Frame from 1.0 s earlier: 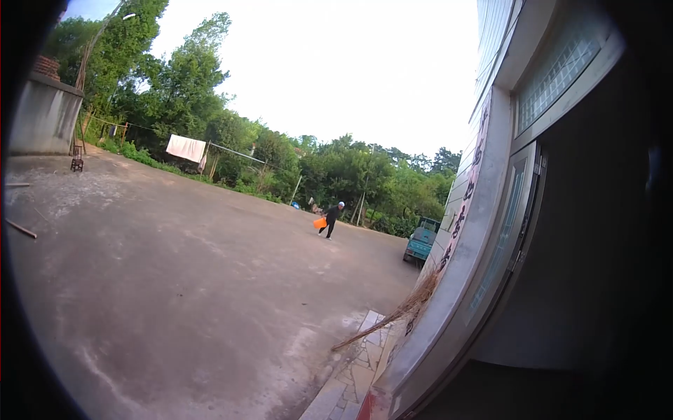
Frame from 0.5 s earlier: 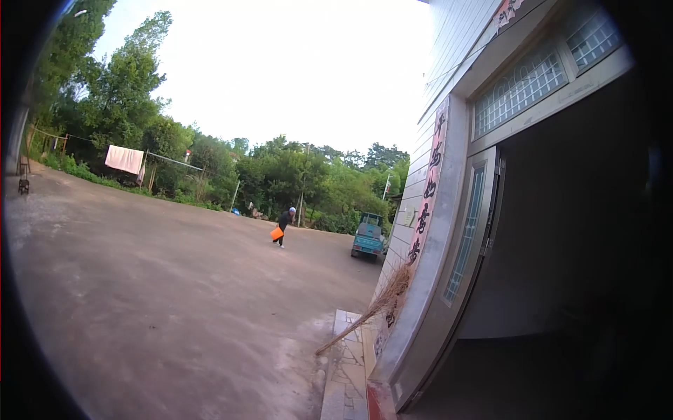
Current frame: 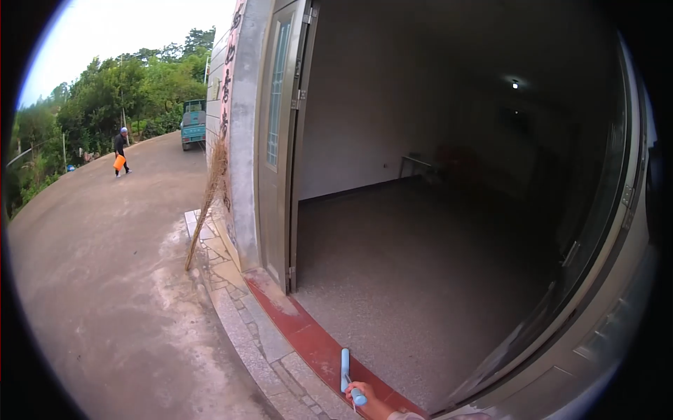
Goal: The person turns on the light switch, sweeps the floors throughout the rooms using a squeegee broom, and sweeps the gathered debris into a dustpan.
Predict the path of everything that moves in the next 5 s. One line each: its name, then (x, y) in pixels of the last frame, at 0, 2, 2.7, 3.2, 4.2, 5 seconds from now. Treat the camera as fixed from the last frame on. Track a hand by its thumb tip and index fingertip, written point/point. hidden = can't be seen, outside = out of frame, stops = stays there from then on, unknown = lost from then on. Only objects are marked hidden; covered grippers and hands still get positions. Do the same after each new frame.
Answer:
light blue broom with metal handle: (348, 378) (504, 217) (545, 214) (558, 217) (570, 224) (572, 225)
left hand: (269, 418)/(272, 418) (501, 216)/(501, 216) (542, 211)/(542, 211) (556, 215)/(556, 215) (568, 220)/(568, 220) (569, 220)/(569, 220)
right hand: (360, 383)/(359, 386) (517, 298)/(517, 299) (560, 277)/(559, 277) (577, 257)/(578, 260) (601, 241)/(604, 237) (601, 242)/(603, 238)

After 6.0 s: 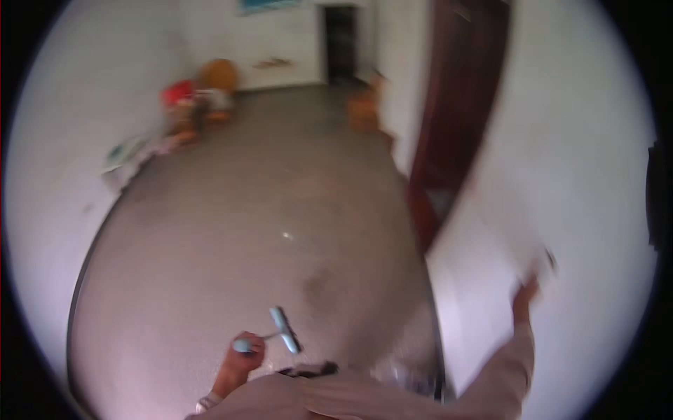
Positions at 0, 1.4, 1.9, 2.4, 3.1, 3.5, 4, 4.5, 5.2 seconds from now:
light blue broom with metal handle: (270, 336) (296, 335) (239, 366) (183, 388) (194, 412) outside outside outside hidden
left hand: (249, 336)/(248, 340) (281, 327)/(280, 331) unknown
right hand: (521, 280)/(534, 269) (512, 297)/(517, 285) unknown

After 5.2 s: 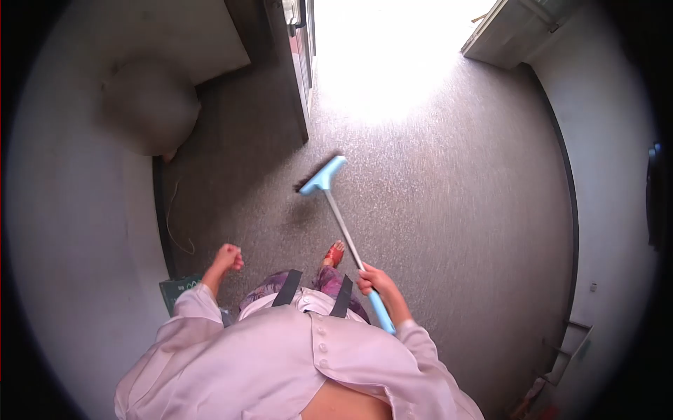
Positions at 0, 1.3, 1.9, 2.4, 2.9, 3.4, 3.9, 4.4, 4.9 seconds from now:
light blue broom with metal handle: (345, 231) (432, 103) (470, 105) (491, 98) (442, 37) (520, 108) (533, 113) (514, 54) (548, 107)
gray-brown door leaf with glass pane and lever handle: (292, 42) outside outside outside outside stops
left hand: (238, 249)/(237, 249) (280, 41)/(265, 53) (257, 43)/(242, 48) (283, 51)/(275, 57) (431, 38)/(428, 40) (449, 54)/(446, 56) (480, 54)/(478, 56) (501, 44)/(499, 46) (497, 47)/(493, 48)
right hand: (359, 273)/(355, 263) (439, 130)/(438, 127) (482, 120)/(479, 120) (495, 107)/(496, 113) (449, 46)/(445, 47) (523, 116)/(521, 117) (531, 112)/(531, 121) (519, 62)/(515, 63) (551, 112)/(551, 113)

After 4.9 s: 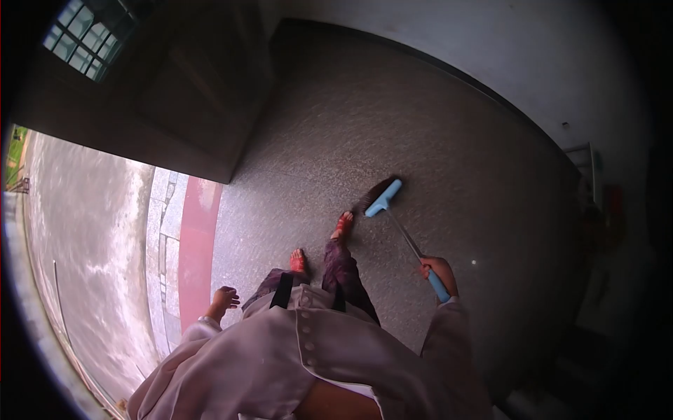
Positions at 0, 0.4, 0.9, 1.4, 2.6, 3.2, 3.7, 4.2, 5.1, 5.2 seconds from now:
light blue broom with metal handle: (406, 236) (408, 175) (337, 102) (430, 101) (442, 31) (511, 125) (443, 87) (505, 185) (475, 267) (473, 262)
left hand: (235, 289)/(235, 289) (282, 244)/(282, 241) (285, 192)/(286, 194) (284, 100)/(286, 104) (353, 68)/(351, 75) (383, 48)/(380, 53) (379, 51)/(376, 55) (423, 89)/(417, 91) (482, 154)/(480, 154) (491, 164)/(489, 164)
right hand: (422, 259)/(423, 262) (412, 208)/(410, 203) (358, 118)/(356, 120) (455, 117)/(453, 119) (453, 42)/(452, 44) (505, 131)/(503, 132) (443, 103)/(442, 102) (504, 206)/(503, 205) (472, 273)/(471, 272) (473, 265)/(470, 266)

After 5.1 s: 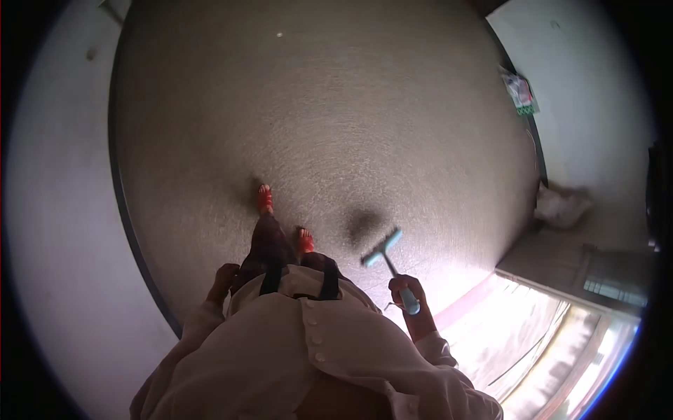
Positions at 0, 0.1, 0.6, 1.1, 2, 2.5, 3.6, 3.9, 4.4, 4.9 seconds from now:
light blue broom with metal handle: (390, 266) (388, 276) (328, 161) (340, 61) (424, 172) (425, 49) (475, 149) (464, 78) (497, 96) (526, 180)
left hand: (239, 271)/(237, 268) (238, 253)/(237, 251) (194, 190)/(196, 193) (194, 180)/(198, 183) (348, 103)/(343, 108) (350, 78)/(348, 80) (370, 57)/(365, 62) (387, 70)/(387, 70) (409, 65)/(406, 65) (441, 65)/(437, 66)
right hand: (401, 276)/(400, 278) (393, 280)/(394, 281) (304, 138)/(303, 136) (345, 79)/(344, 84) (404, 157)/(403, 158) (423, 53)/(419, 54) (461, 133)/(460, 134) (448, 68)/(451, 72) (495, 108)/(493, 107) (519, 174)/(518, 175)

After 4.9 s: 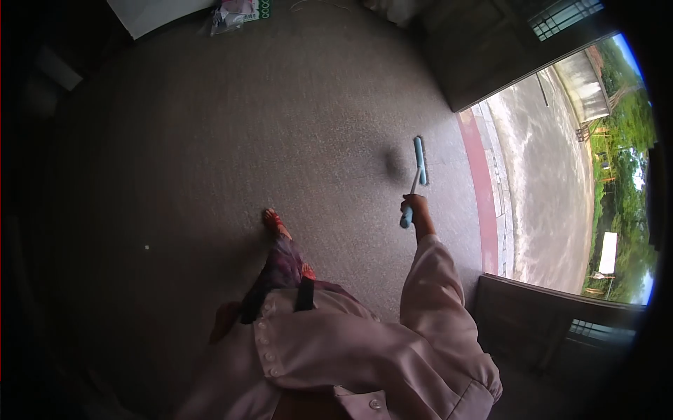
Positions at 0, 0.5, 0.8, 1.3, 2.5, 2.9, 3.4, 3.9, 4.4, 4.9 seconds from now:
light blue broom with metal handle: (415, 183) (308, 143) (207, 160) (261, 79) (215, 31) (165, 29) (149, 8) (150, 13) (146, 17) (155, 34)
left hand: (238, 309)/(238, 306) (202, 250)/(205, 252) (204, 248)/(207, 248) (206, 235)/(208, 236) (197, 81)/(199, 86) (160, 22)/(172, 26) (141, 15)/(145, 12) (140, 15)/(145, 13) (134, 16)/(140, 12) (141, 14)/(149, 13)
right hand: (403, 195)/(405, 198) (289, 173)/(292, 174) (207, 191)/(210, 188) (280, 105)/(278, 103) (216, 40)/(218, 41) (172, 29)/(173, 29) (180, 30)/(183, 33) outside outside (211, 6)/(203, 4)

